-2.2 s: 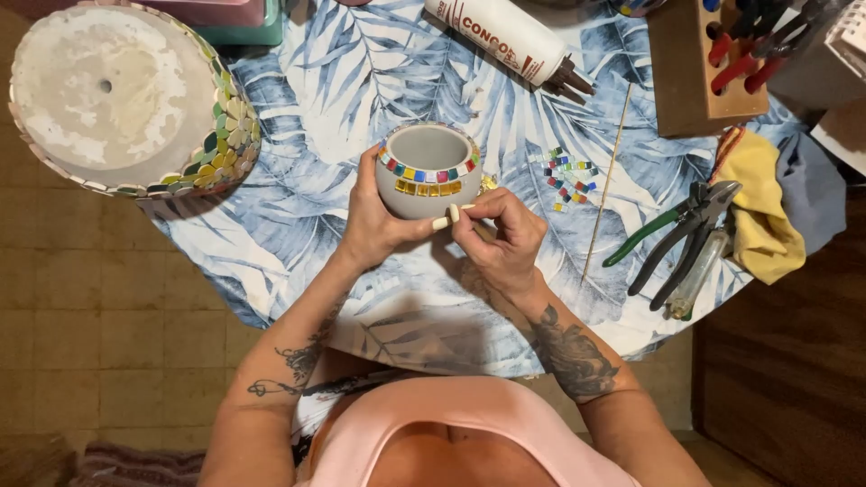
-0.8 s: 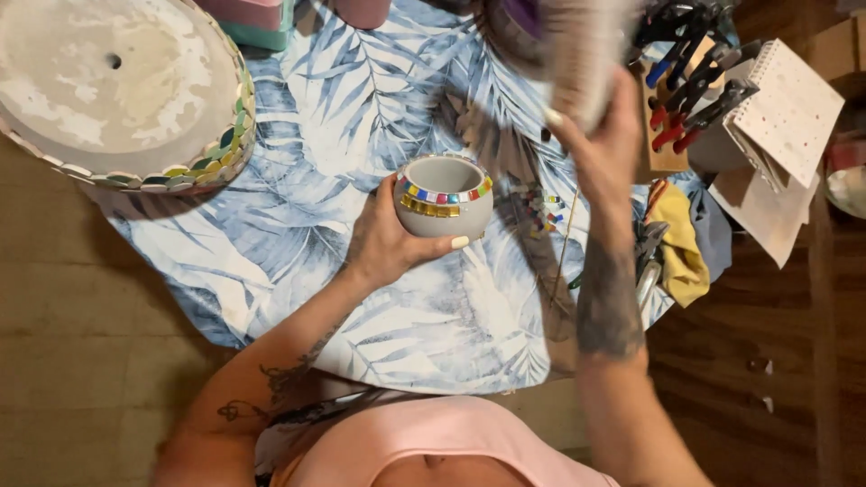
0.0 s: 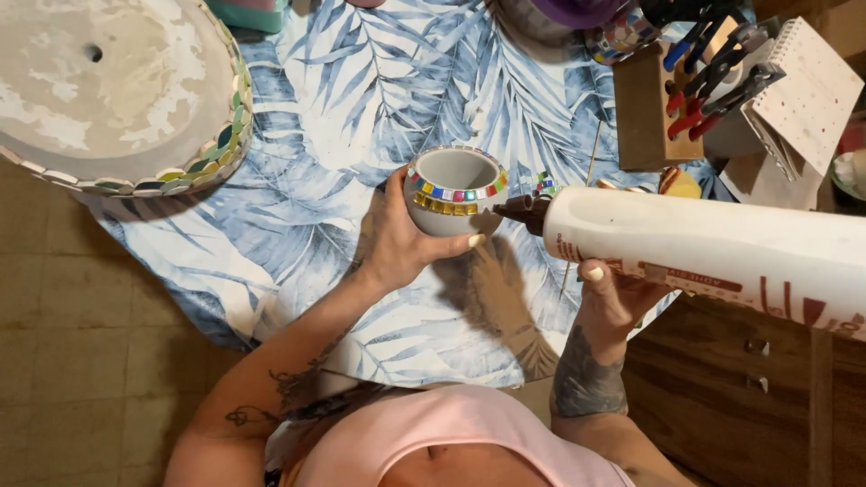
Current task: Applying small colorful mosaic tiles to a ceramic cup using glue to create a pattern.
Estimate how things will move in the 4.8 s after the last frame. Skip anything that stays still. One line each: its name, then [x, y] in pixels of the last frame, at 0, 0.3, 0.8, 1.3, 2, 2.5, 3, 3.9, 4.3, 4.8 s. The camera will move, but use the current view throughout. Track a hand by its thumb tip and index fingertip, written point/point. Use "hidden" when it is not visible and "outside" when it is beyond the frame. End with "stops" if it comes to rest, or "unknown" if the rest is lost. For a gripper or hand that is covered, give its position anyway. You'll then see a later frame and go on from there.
gray ceramic cup with mosaic rim: [455, 191] [453, 191] [455, 191] [455, 191] [458, 190] [464, 192] [463, 188] [468, 188] [469, 189] [474, 191]
white glue bottle: [697, 253] [692, 255] [689, 260] [686, 263] [691, 270] [688, 247] [684, 235] [682, 231] [685, 219] [628, 106]
left hand: [476, 244]/[417, 169] [481, 244]/[423, 168] [484, 245]/[425, 168] [481, 247]/[425, 172] [475, 247]/[418, 170] [492, 244]/[427, 164] [490, 242]/[438, 168] [491, 243]/[448, 169] stops
right hand: [589, 262]/[695, 239] [570, 249]/[684, 230] [564, 252]/[679, 239] [570, 263]/[654, 256] [565, 250]/[684, 254] [584, 236]/[685, 235] [575, 234]/[672, 213] [575, 230]/[674, 204] [593, 218]/[684, 192] [599, 118]/[649, 86]

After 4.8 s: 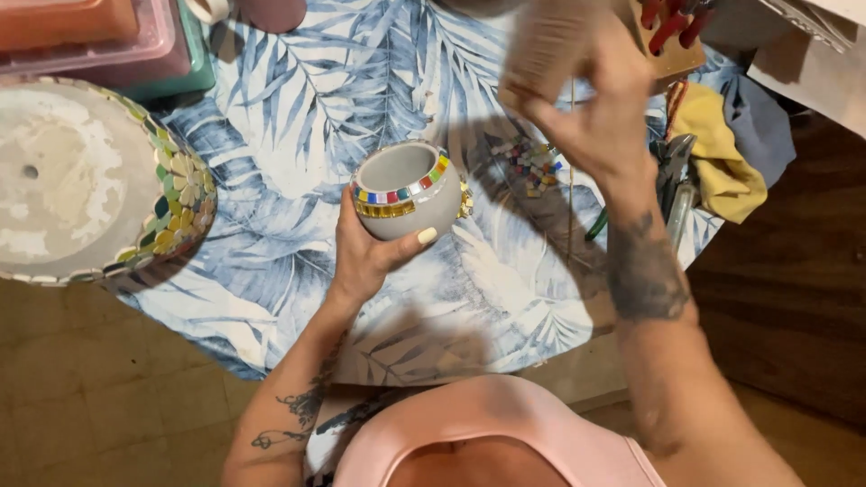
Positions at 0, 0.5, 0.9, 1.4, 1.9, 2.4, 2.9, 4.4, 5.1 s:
gray ceramic cup with mosaic rim: [407, 191] [387, 193] stops
white glue bottle: [555, 47] [444, 49] stops
small gold mosaic tile: hidden hidden hidden [467, 192] [402, 204] stops
left hand: [425, 237]/[381, 177] [397, 230]/[387, 163] [422, 230]/[389, 174] [418, 237]/[375, 172] [419, 238]/[361, 172] stops
right hand: [506, 78]/[549, 25] [482, 118]/[482, 86] [454, 224]/[455, 211] [472, 197]/[480, 183] [399, 214]/[413, 192] [421, 230]/[423, 218] [413, 217]/[416, 211] stops

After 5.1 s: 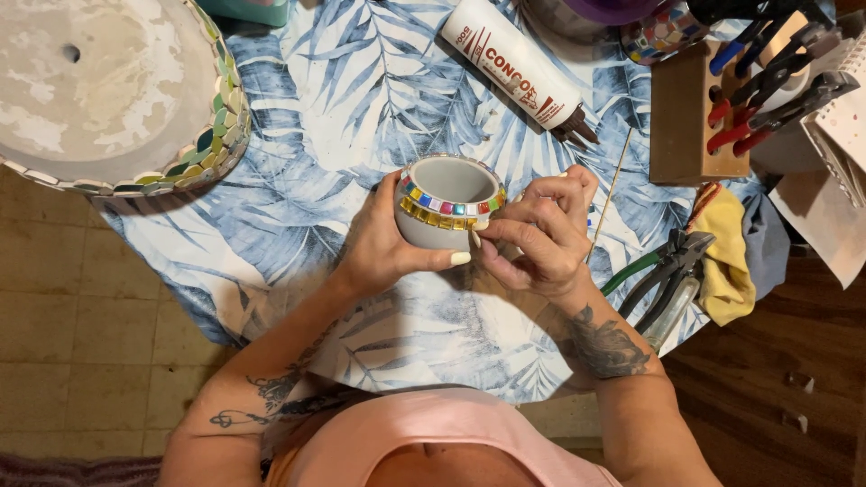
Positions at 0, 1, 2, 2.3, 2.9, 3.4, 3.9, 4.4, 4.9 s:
small gold mosaic tile: [470, 225] [469, 225] [469, 223] [459, 211] [460, 211] [461, 214] stops
left hand: [468, 259]/[417, 168] [469, 259]/[418, 166] [472, 260]/[423, 168] [460, 258]/[432, 176] [466, 257]/[450, 176] stops
right hand: [482, 237]/[484, 233] [481, 235]/[483, 234] [534, 223]/[534, 202] [532, 180]/[531, 173] [487, 240]/[498, 236] [499, 245]/[505, 240] [495, 233]/[498, 236] [524, 229]/[516, 214] [510, 243]/[519, 219]

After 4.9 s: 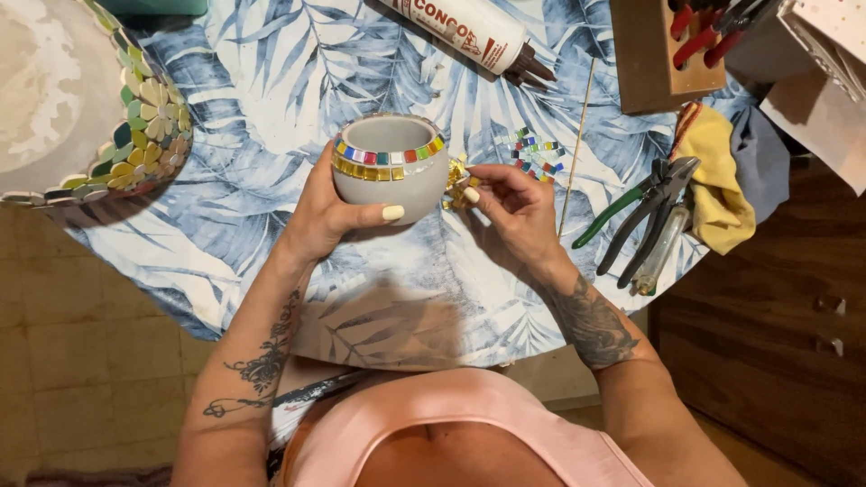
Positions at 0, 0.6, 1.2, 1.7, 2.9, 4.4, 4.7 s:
small gold mosaic tile: [470, 183] [408, 170] stops
right hand: [465, 196]/[470, 170] [415, 175]/[420, 158] [417, 185]/[425, 170] [418, 178]/[419, 175] [411, 174]/[420, 166] [409, 177]/[418, 170] [422, 186]/[421, 184]

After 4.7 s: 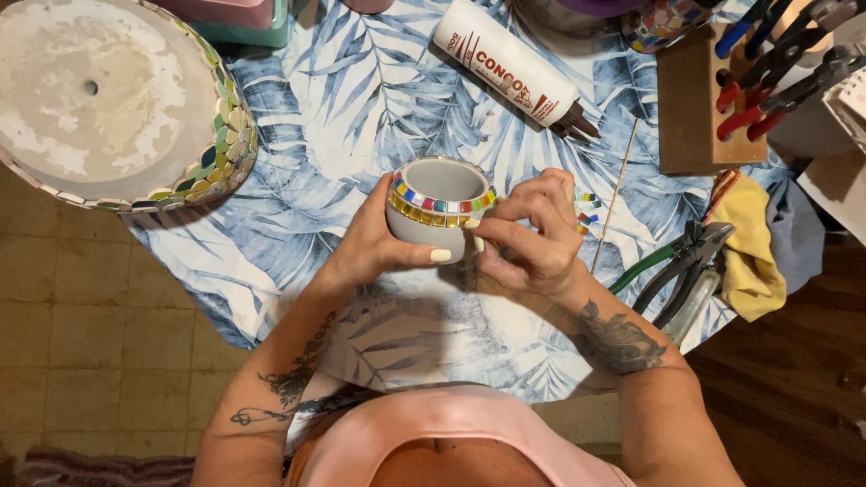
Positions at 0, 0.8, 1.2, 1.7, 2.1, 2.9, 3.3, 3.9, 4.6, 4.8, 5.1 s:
thin wooden skewer: [613, 203] [613, 203] [613, 203] [613, 203] [613, 203] [646, 280] [670, 336] [648, 326] [636, 339] [637, 345] [637, 351]
right hand: [477, 235]/[476, 232] [473, 230]/[477, 221] [467, 228]/[475, 221] [472, 231]/[477, 222] [496, 234]/[495, 228] [623, 254]/[627, 254] [605, 320]/[597, 308] [547, 306]/[522, 268] [514, 297]/[499, 264] [511, 299]/[498, 266] [505, 300]/[497, 269]

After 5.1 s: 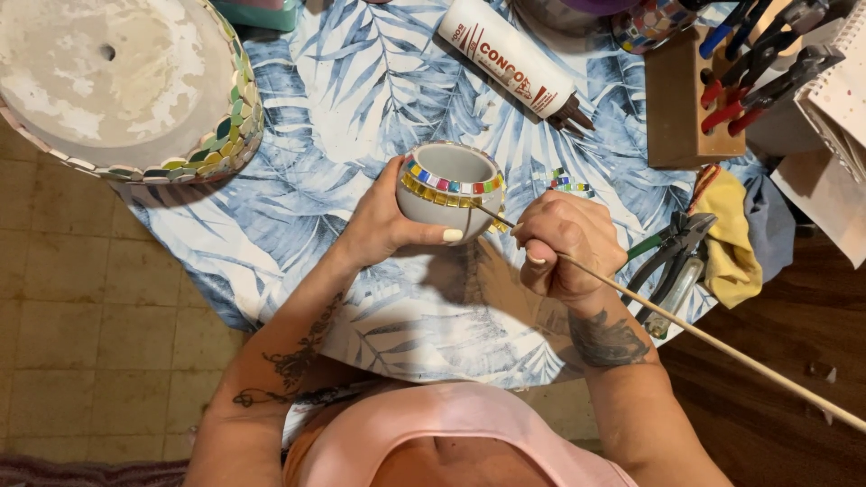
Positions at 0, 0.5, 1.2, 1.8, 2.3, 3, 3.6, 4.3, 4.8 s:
thin wooden skewer: [649, 306] [652, 271] [627, 168] stops
right hand: [528, 258]/[515, 236] [551, 253]/[528, 238] [539, 204]/[544, 193] [480, 208]/[488, 201] [473, 205]/[482, 200] [471, 206]/[482, 202] [471, 208]/[482, 203] [487, 206]/[492, 200] [485, 207]/[492, 202]

